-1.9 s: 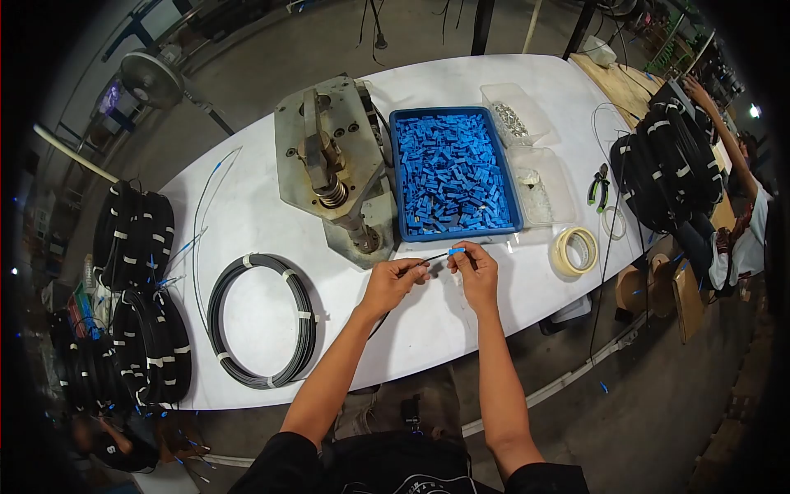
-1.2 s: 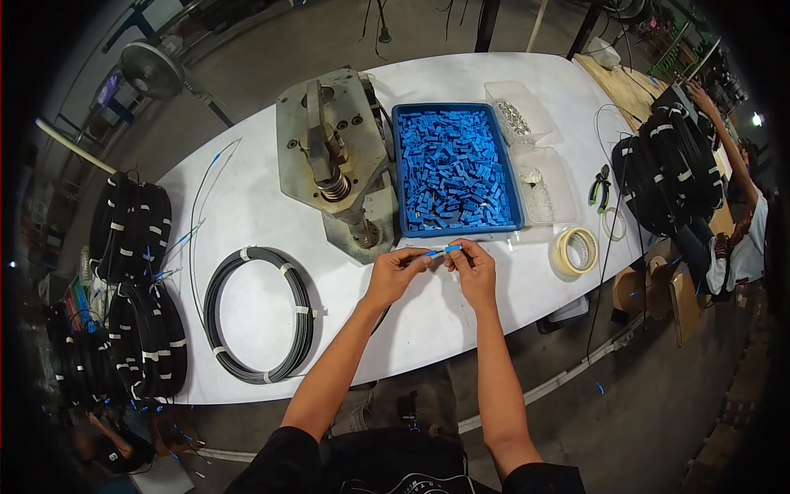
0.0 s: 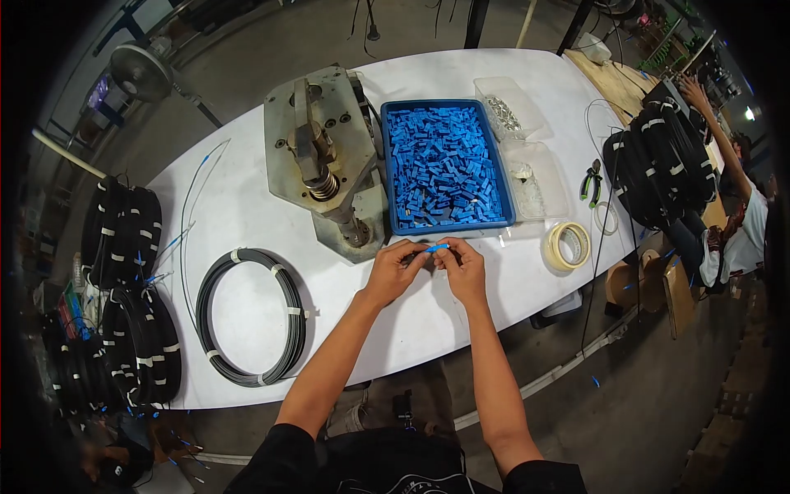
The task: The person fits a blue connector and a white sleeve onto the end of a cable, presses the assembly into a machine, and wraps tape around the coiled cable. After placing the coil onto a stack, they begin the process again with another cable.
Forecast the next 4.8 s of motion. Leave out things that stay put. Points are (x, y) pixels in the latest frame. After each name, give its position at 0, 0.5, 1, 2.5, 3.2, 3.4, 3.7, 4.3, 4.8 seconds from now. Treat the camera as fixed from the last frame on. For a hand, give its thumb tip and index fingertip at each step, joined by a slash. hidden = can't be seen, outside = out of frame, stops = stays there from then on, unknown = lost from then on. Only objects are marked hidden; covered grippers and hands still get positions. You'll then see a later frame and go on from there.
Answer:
coiled black cable with tape bands: (252, 317) (251, 316) (253, 315) (252, 317) (255, 317) (263, 313) (287, 297) (314, 283) (311, 284)
small blue plastic connector: (442, 247) (441, 245) (436, 246) (436, 248) (438, 249) (471, 240) (523, 224) (517, 193) (513, 198)
left hand: (426, 257)/(427, 250) (428, 252)/(428, 249) (425, 253)/(426, 248) (430, 256)/(435, 265) (436, 256)/(441, 259) (468, 247)/(466, 256) (520, 233)/(519, 237) (509, 193)/(511, 190) (506, 198)/(510, 194)
right hand: (439, 249)/(436, 245) (441, 246)/(436, 243) (440, 246)/(434, 244) (436, 252)/(433, 246) (438, 254)/(435, 245) (470, 244)/(463, 237) (525, 229)/(515, 223) (543, 199)/(544, 193) (523, 205)/(519, 200)

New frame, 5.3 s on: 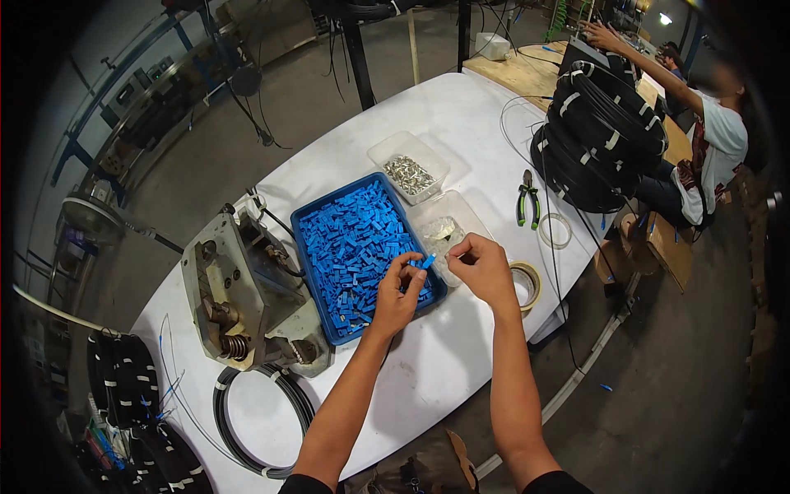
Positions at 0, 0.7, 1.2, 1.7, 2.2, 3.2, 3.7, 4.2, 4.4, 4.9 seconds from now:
tiny white sleeve: (448, 257) (432, 266) (434, 267) (435, 265) hidden hidden hidden hidden hidden hidden
right hand: (449, 262)/(452, 257) (437, 270)/(435, 260) (439, 267)/(434, 256) (442, 266)/(438, 258) (440, 266)/(436, 257) (429, 275)/(431, 264) (430, 275)/(432, 268) (424, 275)/(428, 261) (423, 274)/(427, 260) (422, 288)/(432, 259)

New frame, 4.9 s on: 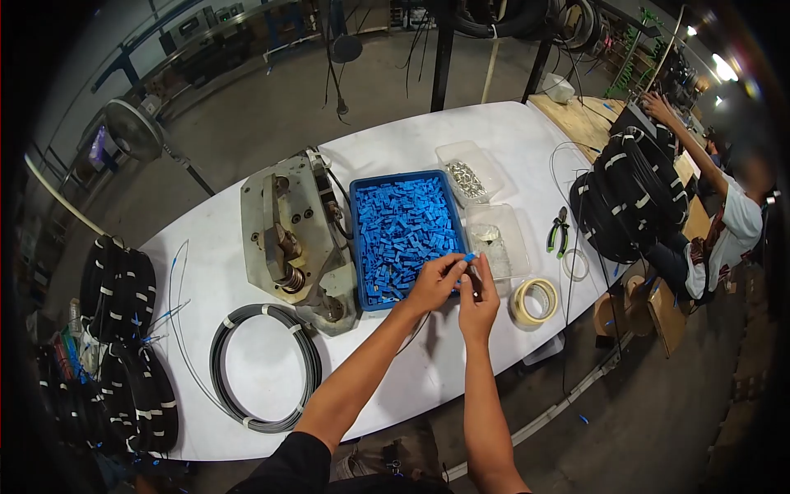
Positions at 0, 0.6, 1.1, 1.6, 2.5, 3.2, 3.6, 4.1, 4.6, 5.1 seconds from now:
coiled black cable with tape bands: (265, 368) (263, 370) (257, 373) (256, 376) (254, 373) (254, 374) (261, 374) (268, 381) (259, 395) (251, 386)
small blue plastic connector: (469, 257) (458, 275) (456, 276) (453, 272) (465, 284) (382, 323) (341, 330) (245, 307) (250, 315) (226, 311)
left hand: (463, 262)/(470, 261) (460, 300)/(462, 324) (451, 301)/(446, 323) (439, 305)/(446, 319) (409, 350)/(409, 337) (328, 401)/(293, 361) (325, 416)/(313, 379) (287, 410)/(256, 385) (221, 404)/(207, 385) (216, 344)/(200, 330)
right hand: (467, 275)/(481, 254) (462, 281)/(463, 267) (459, 282)/(456, 269) (455, 279)/(455, 264) (461, 290)/(461, 279) (368, 330)/(379, 316) (346, 349)/(344, 331) (304, 361)/(313, 334) (298, 391)/(306, 366) (281, 360)/(277, 337)

